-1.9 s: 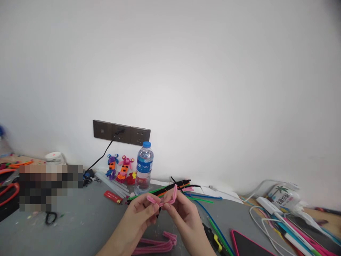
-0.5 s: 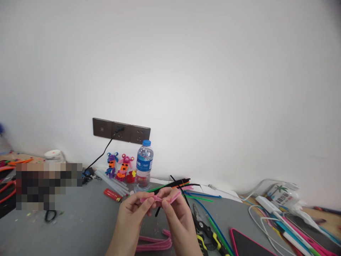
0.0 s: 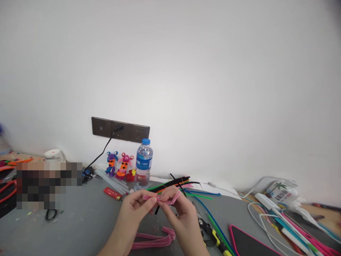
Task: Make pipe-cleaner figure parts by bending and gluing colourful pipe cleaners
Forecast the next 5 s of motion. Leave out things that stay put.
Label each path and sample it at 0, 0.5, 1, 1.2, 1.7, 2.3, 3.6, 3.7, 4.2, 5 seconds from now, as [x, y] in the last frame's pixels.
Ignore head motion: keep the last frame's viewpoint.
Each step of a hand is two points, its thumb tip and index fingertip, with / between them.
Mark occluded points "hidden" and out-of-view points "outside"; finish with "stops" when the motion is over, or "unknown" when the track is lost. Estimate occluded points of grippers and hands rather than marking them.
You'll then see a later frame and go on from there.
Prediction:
bent pink pipe cleaner: [161, 201] [164, 207] [163, 208] [163, 204] [161, 209] [161, 206] [172, 248] [171, 247] [162, 230] [163, 202]
left hand: [157, 197]/[156, 199] [161, 204]/[161, 206] [161, 202]/[160, 207] [159, 199]/[158, 197] [161, 210]/[159, 209] [162, 204]/[160, 213] outside outside outside [163, 205]/[162, 225]
right hand: [160, 199]/[162, 205] [163, 208]/[166, 213] [162, 210]/[165, 213] [159, 205]/[162, 212] [162, 212]/[166, 213] [164, 207]/[165, 209] outside outside [160, 239]/[164, 232] [164, 201]/[170, 202]

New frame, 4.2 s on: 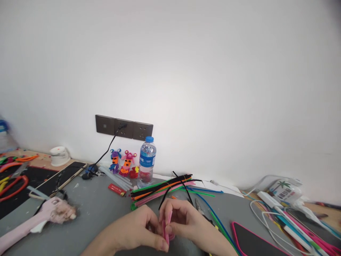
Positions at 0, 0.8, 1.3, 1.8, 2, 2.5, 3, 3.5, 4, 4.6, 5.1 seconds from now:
bent pink pipe cleaner: [166, 225] [167, 198] [168, 199] [168, 198] [167, 199] [166, 194] [166, 195] [167, 193] [168, 191] [158, 189] [157, 189]
left hand: [172, 252]/[167, 254] [167, 201]/[166, 220] [166, 204]/[166, 222] [165, 207]/[165, 221] [165, 207]/[168, 212] [159, 200]/[162, 212] [163, 202]/[166, 198] [161, 196]/[162, 200] [163, 192]/[166, 194] [158, 190]/[158, 193] [159, 190]/[158, 193]
right hand: [165, 233]/[169, 227] [168, 197]/[174, 199] [168, 196]/[175, 199] [169, 193]/[174, 198] [167, 193]/[173, 200] [166, 192]/[171, 198] [166, 192]/[169, 195] [166, 192]/[167, 195] [171, 194]/[170, 202] [166, 200]/[158, 200] [165, 200]/[161, 205]

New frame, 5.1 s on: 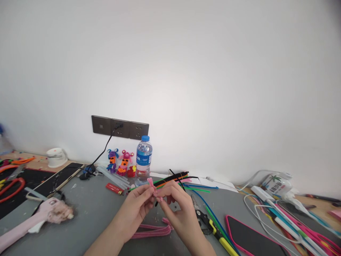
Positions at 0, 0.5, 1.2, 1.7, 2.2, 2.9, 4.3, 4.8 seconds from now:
bent pink pipe cleaner: [152, 186] [158, 195] [163, 213] [162, 201] [162, 197] [156, 196] [155, 189] [154, 191]
left hand: [155, 187]/[154, 190] [162, 199]/[160, 206] [167, 212]/[166, 217] [164, 201]/[164, 212] [164, 200]/[161, 201] [157, 189]/[157, 192] [156, 191]/[156, 192] [158, 192]/[157, 190]
right hand: [160, 196]/[156, 201] [161, 197]/[162, 198] [162, 205]/[167, 208] [164, 198]/[163, 201] [162, 194]/[160, 196] [156, 201]/[159, 204] [155, 193]/[159, 198] [160, 193]/[154, 194]

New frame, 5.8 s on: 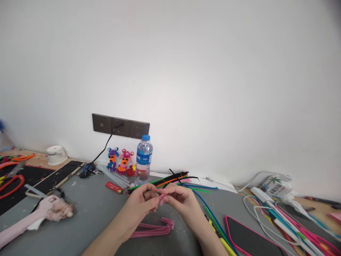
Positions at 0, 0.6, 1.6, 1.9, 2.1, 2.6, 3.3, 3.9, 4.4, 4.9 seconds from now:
bent pink pipe cleaner: [162, 196] [160, 197] [164, 212] [162, 202] [162, 202] [158, 195] [157, 193] [161, 197] stops
small folded pink pipe cleaner: [168, 221] [168, 221] [168, 221] [168, 221] [168, 221] [168, 221] [167, 195] [164, 197] stops
left hand: [164, 196]/[158, 194] [161, 190]/[160, 201] [164, 208]/[155, 225] [159, 203]/[156, 217] [160, 200]/[158, 213] [161, 194]/[159, 199] [161, 192]/[161, 195] [164, 198]/[160, 202] stops
right hand: [162, 197]/[160, 194] [163, 193]/[162, 197] [166, 205]/[167, 211] [164, 199]/[166, 206] [164, 199]/[167, 207] [165, 208]/[163, 213] [164, 193]/[169, 201] [163, 193]/[165, 201] [163, 192]/[165, 201] [162, 196]/[160, 197]

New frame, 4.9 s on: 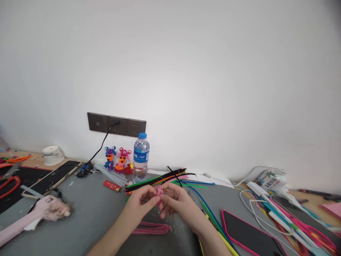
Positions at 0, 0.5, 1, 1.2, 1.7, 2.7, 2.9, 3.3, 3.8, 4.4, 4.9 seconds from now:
bent pink pipe cleaner: [159, 193] [157, 199] [158, 201] [160, 196] [157, 197] [163, 212] [163, 212] [160, 207] [156, 191] stops
small folded pink pipe cleaner: [161, 194] [161, 198] [161, 203] [162, 197] hidden hidden hidden [156, 220] stops
long doubled pink pipe cleaner: [150, 229] [150, 229] [150, 229] [150, 229] [138, 230] [181, 186] [180, 186] [185, 185] [184, 187] [185, 179] [176, 186]
left hand: [161, 196]/[158, 201] [160, 200]/[161, 203] [161, 205]/[162, 203] [156, 196]/[158, 199] [149, 195]/[154, 199] [162, 212]/[160, 214] [161, 212]/[158, 214] [159, 203]/[159, 208] [153, 193]/[152, 196] [155, 191]/[153, 190] [156, 195]/[155, 190]
right hand: [158, 193]/[157, 194] [158, 190]/[161, 199] [160, 192]/[164, 200] [161, 188]/[164, 200] [151, 242]/[149, 238] [171, 183]/[176, 188] [170, 184]/[171, 189] [182, 173]/[174, 178] [183, 172]/[194, 159] [184, 171]/[170, 177] [166, 182]/[170, 188]

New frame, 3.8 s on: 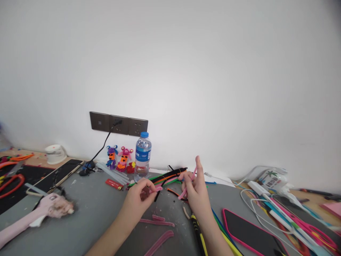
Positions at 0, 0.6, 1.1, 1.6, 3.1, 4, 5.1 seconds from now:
long doubled pink pipe cleaner: [187, 185] [188, 176] [180, 183] [177, 187] [174, 185] [175, 186] [178, 186]
left hand: [155, 192]/[154, 194] [157, 189]/[155, 188] [158, 193]/[157, 188] [158, 191]/[158, 190] [156, 190]/[155, 191] [155, 189]/[156, 189] [154, 184]/[151, 181]
right hand: [184, 171]/[196, 158] [185, 170]/[172, 175] [168, 180]/[172, 187] [163, 186]/[169, 191] [164, 186]/[163, 191] [162, 185]/[166, 192] [163, 182]/[165, 189]

